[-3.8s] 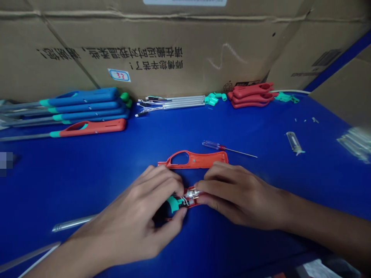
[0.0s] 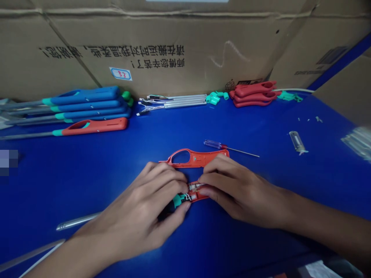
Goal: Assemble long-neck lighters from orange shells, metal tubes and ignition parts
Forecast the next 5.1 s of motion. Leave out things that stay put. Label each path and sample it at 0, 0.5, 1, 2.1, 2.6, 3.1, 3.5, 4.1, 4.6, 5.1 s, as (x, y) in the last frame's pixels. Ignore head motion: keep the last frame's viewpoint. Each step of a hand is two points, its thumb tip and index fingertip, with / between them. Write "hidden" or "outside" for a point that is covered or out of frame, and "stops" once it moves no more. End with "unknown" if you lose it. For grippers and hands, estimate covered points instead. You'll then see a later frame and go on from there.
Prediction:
right hand: (205, 191)/(200, 190) (207, 188)/(201, 189) (208, 188)/(204, 191) (204, 184)/(201, 191) (203, 176)/(197, 185) (206, 194)/(200, 190) stops

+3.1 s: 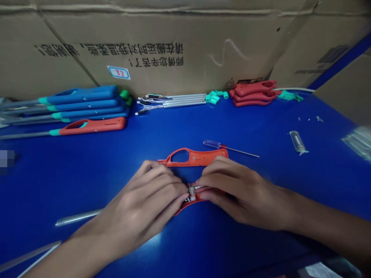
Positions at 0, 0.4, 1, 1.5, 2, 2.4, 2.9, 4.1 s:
left hand: (182, 198)/(191, 199) (185, 203)/(191, 197) (185, 203)/(190, 195) (187, 204)/(188, 195) (186, 207)/(185, 195) (185, 206)/(188, 201) (184, 204)/(189, 191) (185, 206)/(191, 191)

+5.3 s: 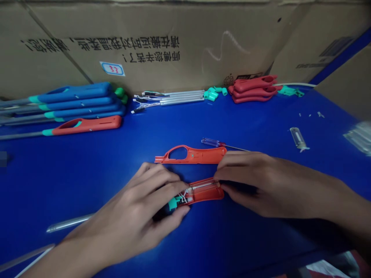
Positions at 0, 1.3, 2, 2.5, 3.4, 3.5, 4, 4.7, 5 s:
clear plastic gas tank: (203, 186) (200, 185) (197, 186) (198, 186) (201, 185) (201, 185) (201, 185) (198, 183) (197, 182)
left hand: (182, 204)/(190, 190) (182, 202)/(192, 191) (183, 203)/(187, 180) (183, 203)/(191, 189) (182, 202)/(191, 192) (182, 203)/(189, 190) (184, 208)/(186, 191) (180, 204)/(181, 193) (181, 202)/(182, 192)
right hand: (224, 186)/(218, 192) (219, 184)/(221, 193) (220, 188)/(223, 198) (220, 185)/(220, 193) (224, 175)/(220, 174) (225, 167)/(218, 164) (220, 165)/(214, 167) (210, 183)/(206, 185) (210, 182)/(207, 186)

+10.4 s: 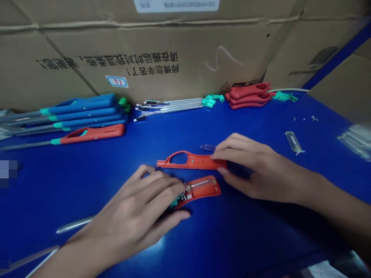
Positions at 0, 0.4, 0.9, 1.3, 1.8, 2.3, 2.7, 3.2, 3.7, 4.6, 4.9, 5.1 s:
orange cover half-shell: (194, 161) (194, 160) (193, 146) (196, 165) (191, 172) (196, 163) (195, 173) (193, 178) (193, 187) (193, 192) stops
left hand: (184, 212)/(187, 192) (169, 210)/(160, 198) (172, 210)/(168, 188) (149, 179)/(158, 156) (152, 191)/(160, 179) (149, 199)/(149, 191) (148, 197)/(144, 198) (148, 195)/(147, 200) (151, 204)/(150, 194) (153, 203)/(152, 199) stops
right hand: (222, 170)/(212, 169) (219, 170)/(213, 173) (223, 155)/(213, 152) (219, 155)/(215, 155) (215, 168)/(211, 160) (218, 168)/(216, 154) (219, 178)/(215, 163) (218, 181)/(216, 170) (219, 194)/(214, 182) (217, 203)/(211, 190) stops

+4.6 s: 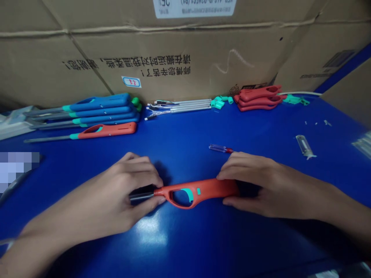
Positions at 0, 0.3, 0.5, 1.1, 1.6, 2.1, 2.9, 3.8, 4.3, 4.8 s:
orange lighter body with metal tube and green trigger: (190, 195) (189, 196) (189, 196) (191, 195) (194, 195) (193, 192) (194, 191) (199, 187) (194, 174) (190, 175)
orange cover half-shell: (201, 190) (201, 190) (201, 191) (202, 189) (205, 189) (204, 186) (203, 186) (209, 183) (202, 168) (201, 172)
left hand: (165, 197)/(162, 194) (165, 197)/(162, 195) (165, 197)/(161, 196) (166, 194)/(160, 201) (172, 194)/(164, 201) (170, 190)/(164, 194) (184, 193)/(186, 183) (180, 188)/(188, 185) (176, 183)/(183, 182) (174, 180)/(180, 182)
right hand: (226, 201)/(220, 189) (226, 201)/(220, 189) (227, 201)/(220, 189) (227, 198)/(223, 189) (229, 194)/(228, 190) (227, 188)/(225, 185) (213, 199)/(210, 191) unknown

